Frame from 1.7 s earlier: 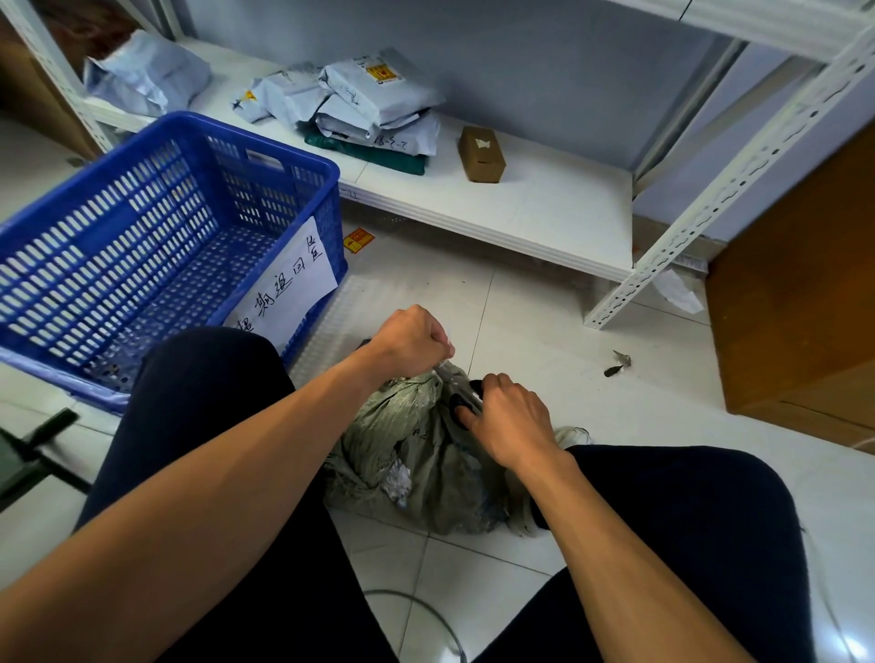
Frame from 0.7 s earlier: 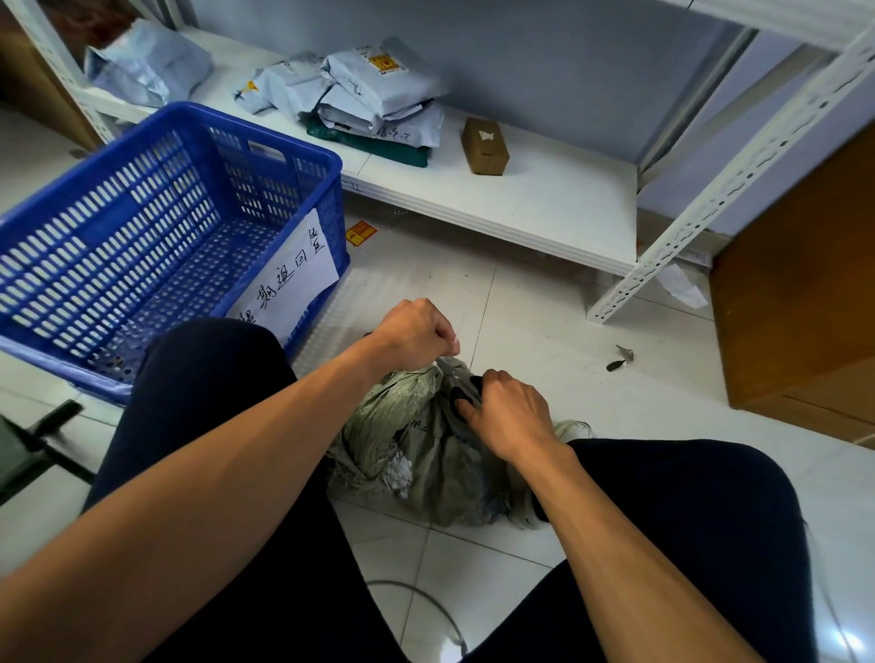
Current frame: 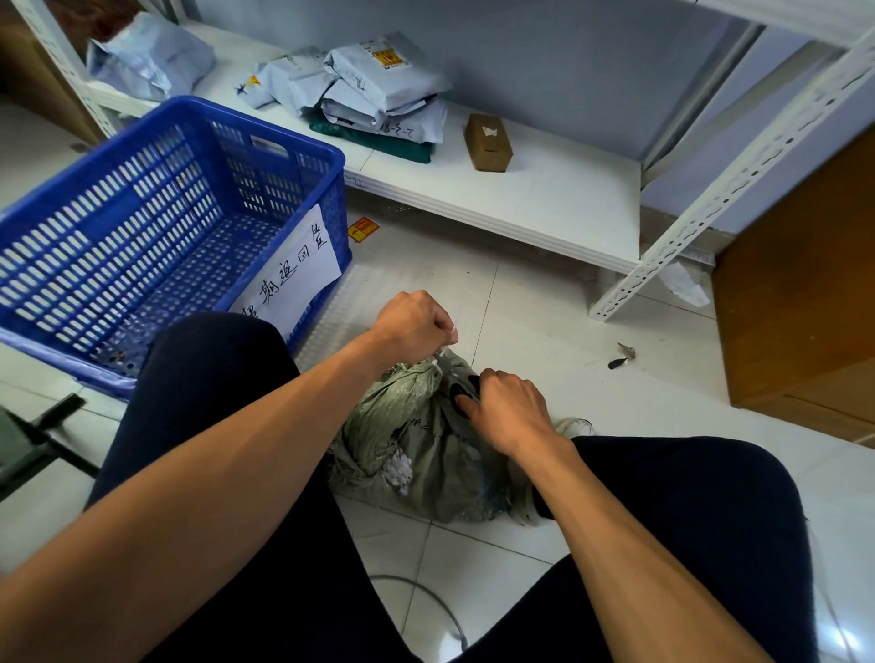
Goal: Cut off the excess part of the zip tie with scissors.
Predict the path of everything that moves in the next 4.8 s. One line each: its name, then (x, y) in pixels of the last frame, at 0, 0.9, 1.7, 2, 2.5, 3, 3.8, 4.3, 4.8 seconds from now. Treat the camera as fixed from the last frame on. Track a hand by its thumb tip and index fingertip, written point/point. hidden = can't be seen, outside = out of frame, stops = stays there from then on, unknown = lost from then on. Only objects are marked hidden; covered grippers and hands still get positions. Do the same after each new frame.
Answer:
black-handled scissors: (463, 384) (461, 386) (463, 383) (463, 389) (472, 353) (477, 333) (478, 302) (440, 253) (469, 257)
white zip tie tail: (440, 353) (444, 339) (449, 343) (448, 318) (422, 255) (476, 359) (490, 309) hidden hidden
left hand: (454, 332)/(455, 334) (451, 319)/(452, 317) (462, 328)/(462, 326) (456, 306)/(452, 304) (429, 265)/(431, 271) (489, 328)/(490, 338) (495, 285)/(495, 297) (437, 248)/(449, 243) (465, 250)/(476, 232)
right hand: (459, 392)/(484, 390) (459, 393)/(484, 396) (456, 388)/(481, 388) (465, 393)/(484, 390) (469, 370)/(480, 382) (469, 351)/(484, 358) (490, 320)/(495, 325) (498, 263)/(492, 284) (497, 236)/(494, 229)

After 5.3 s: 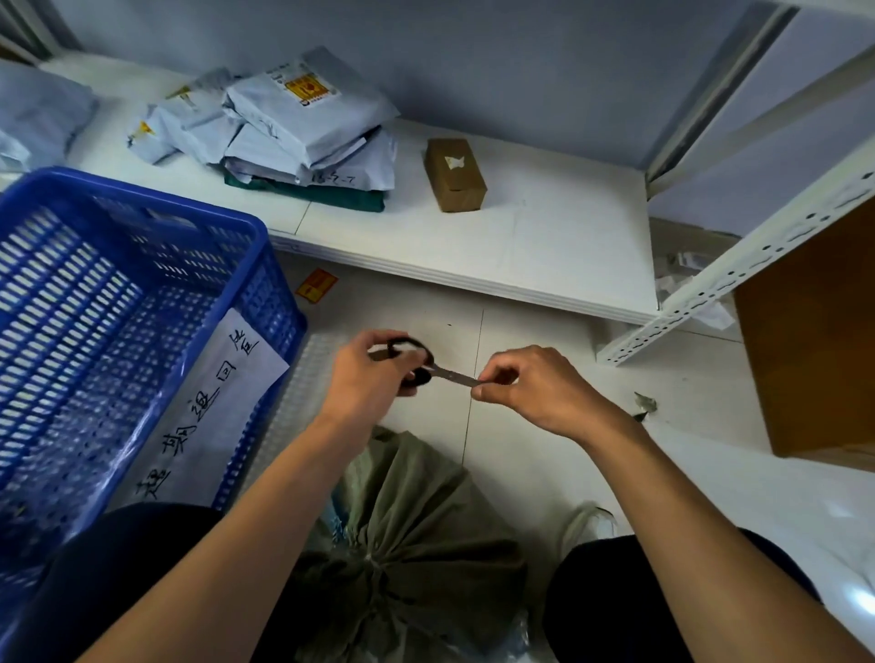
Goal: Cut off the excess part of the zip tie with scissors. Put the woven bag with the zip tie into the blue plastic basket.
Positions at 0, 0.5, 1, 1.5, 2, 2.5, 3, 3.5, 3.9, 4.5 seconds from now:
black-handled scissors: (425, 368) (547, 292) (551, 271) (552, 264) (550, 276) stops
green woven bag: (410, 550) (410, 550) (410, 550) (410, 550) (410, 550) (410, 550) (409, 562) (407, 549) (419, 537) (424, 533)
white zip tie tail: hidden hidden hidden (445, 397) (430, 421) (361, 463) hidden hidden hidden hidden
left hand: (422, 350)/(409, 338) (450, 377)/(451, 371) (457, 389)/(455, 385) (463, 399)/(459, 391) (449, 423)/(451, 414) (365, 471)/(378, 459) (304, 653)/(313, 641) outside outside/(333, 636) (379, 636)/(362, 605)
right hand: (470, 391)/(478, 390) (562, 310)/(551, 312) (551, 301)/(545, 298) (548, 298)/(545, 296) (487, 337)/(482, 342) (418, 500)/(397, 499) outside/(354, 605) outside outside/(386, 630) outside/(440, 574)

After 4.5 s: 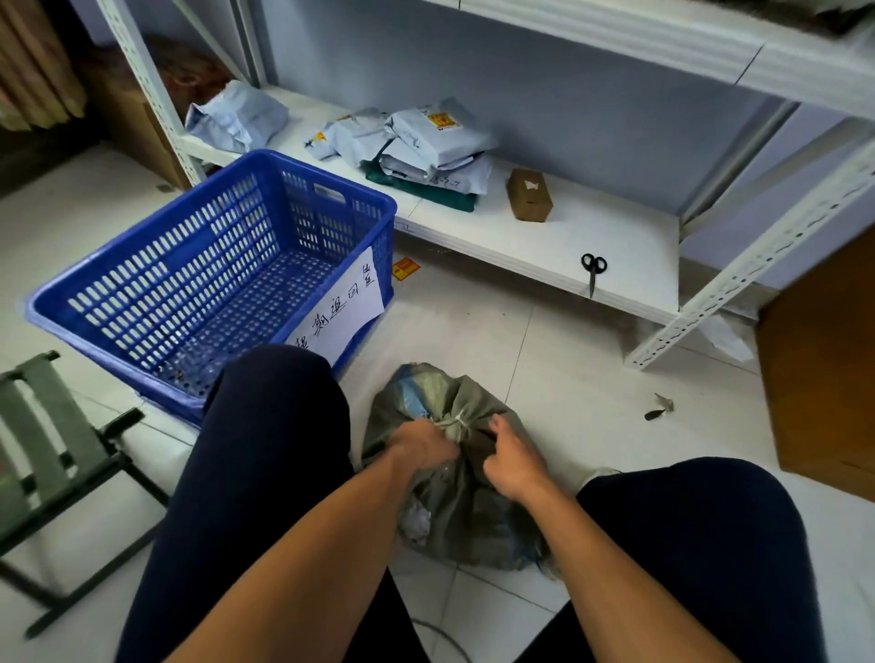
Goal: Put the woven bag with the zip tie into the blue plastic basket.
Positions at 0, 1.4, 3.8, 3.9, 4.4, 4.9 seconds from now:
green woven bag: (459, 472) (431, 292) (288, 327) (290, 340) (261, 340) (261, 328)
left hand: (451, 444)/(437, 435) (434, 71)/(427, 71) (214, 194)/(215, 204) (222, 222)/(222, 235) (193, 275)/(185, 278) (171, 215)/(174, 213)
right hand: (493, 462)/(495, 420) (489, 388)/(510, 333) (294, 236)/(277, 256) (264, 227)/(265, 266) (191, 277)/(188, 295) (200, 332)/(219, 344)

